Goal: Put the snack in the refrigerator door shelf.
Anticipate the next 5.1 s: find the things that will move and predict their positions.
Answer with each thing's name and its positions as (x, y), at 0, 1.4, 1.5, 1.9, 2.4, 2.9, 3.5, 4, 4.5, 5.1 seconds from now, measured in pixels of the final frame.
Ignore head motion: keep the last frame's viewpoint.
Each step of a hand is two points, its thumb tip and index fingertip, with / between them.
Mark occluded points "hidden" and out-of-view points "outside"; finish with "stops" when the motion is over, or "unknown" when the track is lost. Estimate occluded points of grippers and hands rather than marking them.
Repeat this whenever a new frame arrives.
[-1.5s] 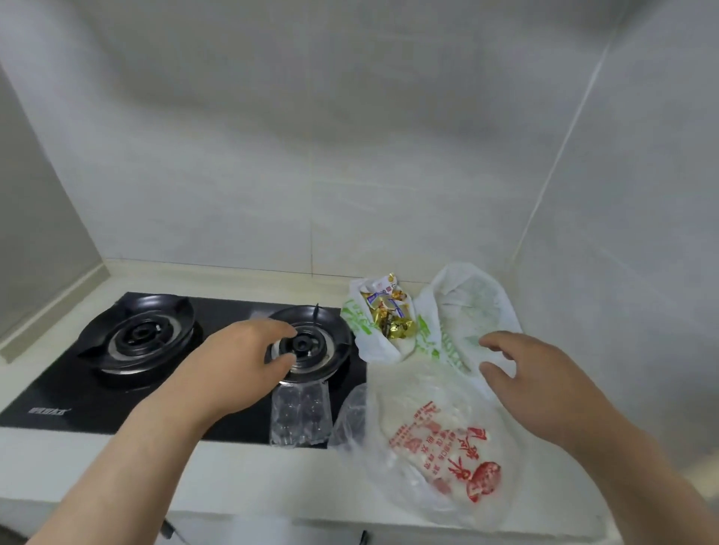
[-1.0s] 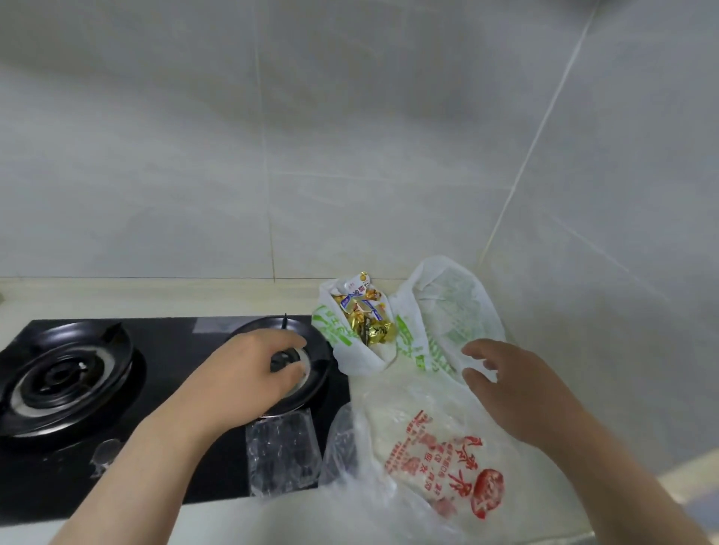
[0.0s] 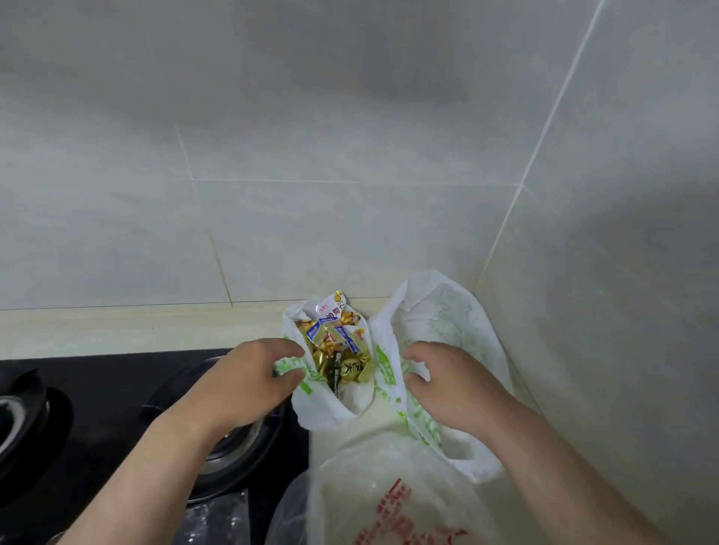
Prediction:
gold foil snack packet: (324, 361) (324, 361) (324, 361) (326, 361) (317, 352) (315, 339) (305, 344) (258, 367) (70, 444) outside
gold foil snack packet: (356, 369) (356, 369) (356, 369) (357, 368) (362, 362) (364, 344) (355, 342) (324, 361) (195, 425) outside
left hand: (301, 371)/(308, 354) (321, 359)/(320, 343) (326, 357)/(323, 355) (327, 371)/(321, 368) (318, 359)/(314, 359) (308, 329)/(311, 331) (305, 331)/(313, 335) (270, 367)/(277, 364) (109, 436)/(131, 426) outside
right hand: (406, 369)/(399, 348) (354, 375)/(349, 360) (352, 380)/(349, 360) (359, 377)/(355, 359) (358, 374)/(357, 353) (358, 349)/(365, 336) (351, 326)/(347, 335) (312, 355)/(315, 354) (187, 418)/(183, 411) outside

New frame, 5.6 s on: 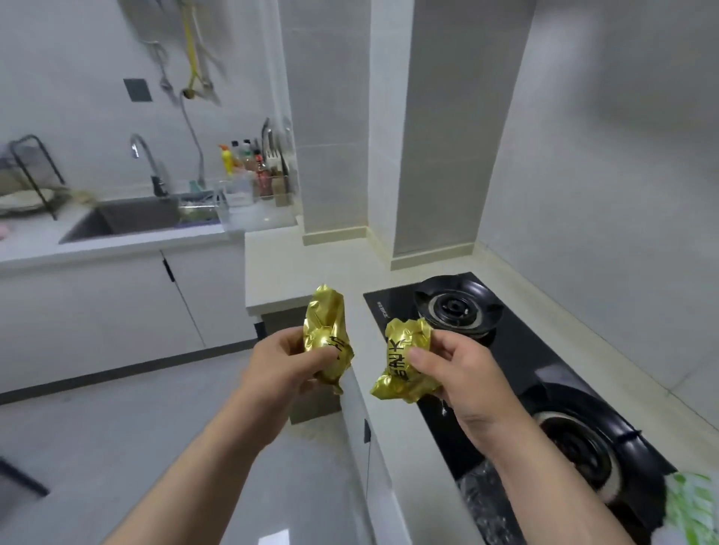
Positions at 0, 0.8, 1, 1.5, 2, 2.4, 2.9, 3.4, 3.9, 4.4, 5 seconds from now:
gold foil snack packet: (327, 337) outside outside hidden hidden hidden hidden hidden hidden hidden hidden
gold foil snack packet: (406, 361) (51, 439) outside outside hidden hidden hidden hidden hidden hidden hidden
left hand: (341, 357)/(336, 348) outside outside unknown
right hand: (406, 352)/(403, 343) (35, 435)/(56, 392) outside outside unknown

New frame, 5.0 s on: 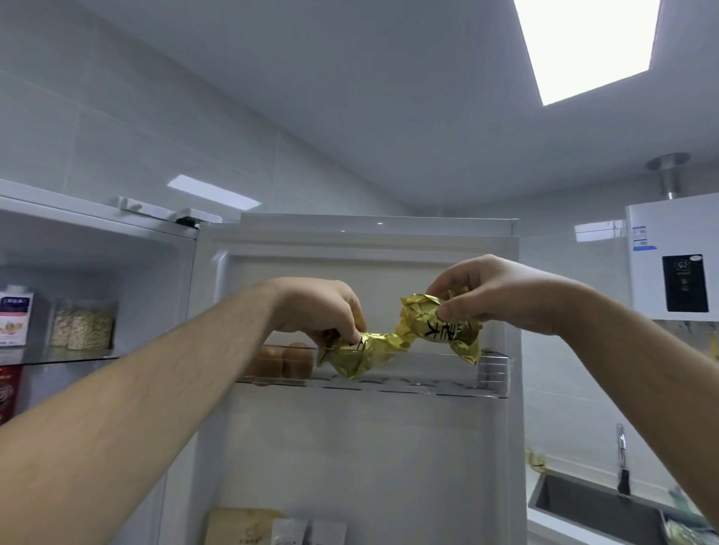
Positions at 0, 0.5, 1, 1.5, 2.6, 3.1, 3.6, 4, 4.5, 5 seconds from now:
gold foil snack packet: (439, 324) (428, 317) (424, 333) (434, 349) (436, 367) (429, 366) stops
left hand: (352, 339)/(362, 344) (339, 341)/(366, 354) (351, 345)/(372, 351) (354, 343)/(373, 351) (356, 353)/(360, 351) (347, 359)/(354, 354) (348, 357)/(358, 350) (354, 343)/(359, 329) (401, 330)/(400, 308) (612, 414)/(593, 370)
right hand: (437, 317)/(425, 304) (423, 308)/(414, 296) (414, 316)/(407, 317) (430, 335)/(417, 342) (433, 356)/(419, 352) (429, 363)/(419, 353) (425, 362)/(418, 351) (422, 344)/(418, 332) (474, 338)/(458, 319) outside/(700, 382)

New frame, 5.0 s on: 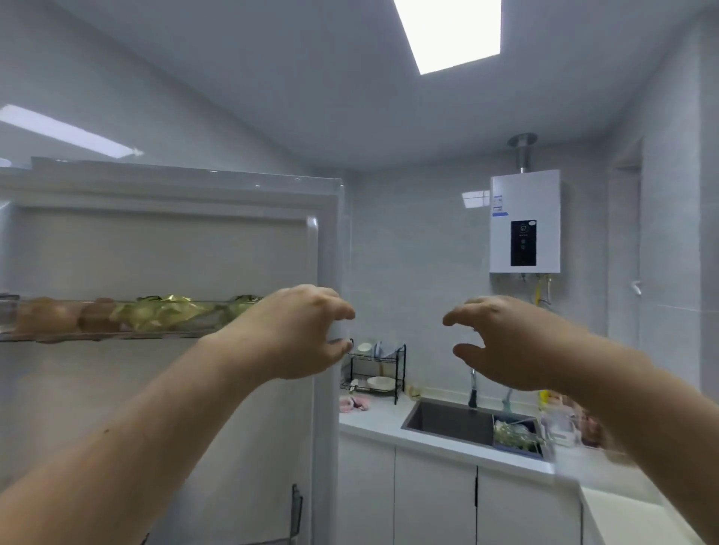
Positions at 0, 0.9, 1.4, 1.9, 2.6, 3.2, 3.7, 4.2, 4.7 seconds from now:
left hand: (358, 337)/(361, 306) outside/(702, 485) outside unknown
right hand: (448, 340)/(433, 310) outside unknown

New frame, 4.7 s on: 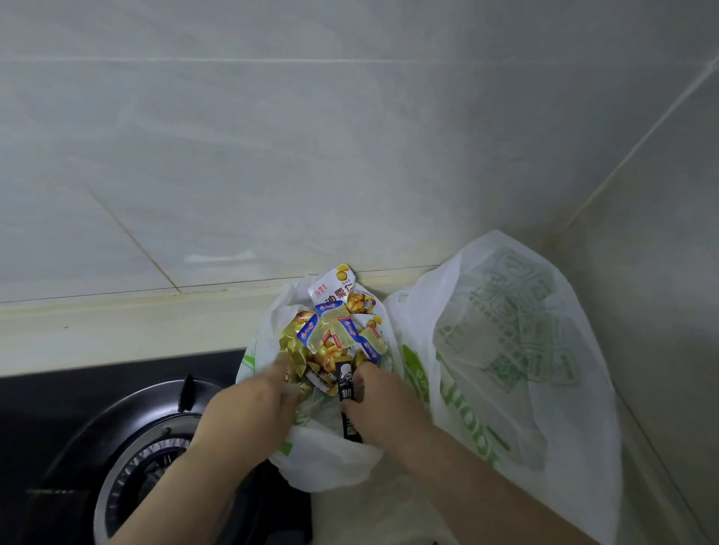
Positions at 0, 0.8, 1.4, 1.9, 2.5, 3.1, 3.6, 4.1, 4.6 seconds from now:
gold foil snack packet: (294, 348) (292, 352) (279, 336) (257, 357) outside hidden hidden hidden hidden
black stick sachet with orange ends: (348, 401) (344, 388) (350, 381) (355, 368) (355, 460) outside hidden hidden hidden
left hand: (294, 381)/(292, 351) (306, 374)/(277, 342) (307, 359)/(265, 322) (276, 345)/(266, 329) (192, 470)/(221, 439) unknown
right hand: (343, 392)/(352, 378) (341, 386)/(342, 385) (346, 380)/(344, 380) (357, 372)/(345, 366) (356, 480)/(338, 477) unknown

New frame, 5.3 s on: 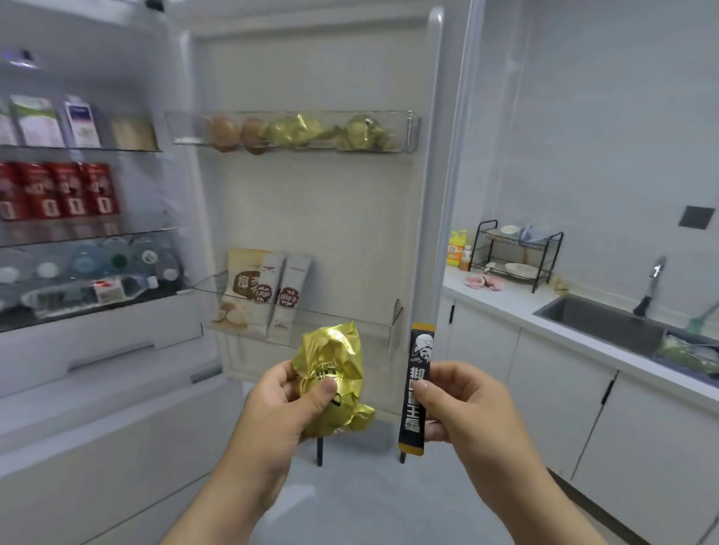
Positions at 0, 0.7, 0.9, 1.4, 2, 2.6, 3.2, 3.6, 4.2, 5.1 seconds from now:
gold foil snack packet: (331, 380) (266, 300) (252, 271) (239, 252) (251, 258) (248, 259) (264, 254) (277, 214) (294, 120) (311, 62)
black stick sachet with orange ends: (417, 389) (349, 292) (315, 256) (292, 264) (283, 293) (282, 307) (269, 275) (269, 275) (269, 275) hidden
left hand: (336, 387)/(325, 362) (273, 308)/(260, 289) (258, 280)/(247, 262) (242, 257)/(239, 245) (254, 261)/(249, 252) (248, 261)/(250, 254) (263, 254)/(267, 250) (266, 218)/(283, 220) (288, 135)/(297, 129) (287, 120)/(285, 112)
right hand: (414, 389)/(408, 382) (350, 301)/(350, 298) (327, 270)/(324, 260) (313, 275)/(312, 277) (306, 306)/(304, 303) (307, 304)/(310, 312) (292, 271)/(292, 256) (287, 234)/(296, 210) (289, 155)/(308, 122) (321, 83)/(325, 55)

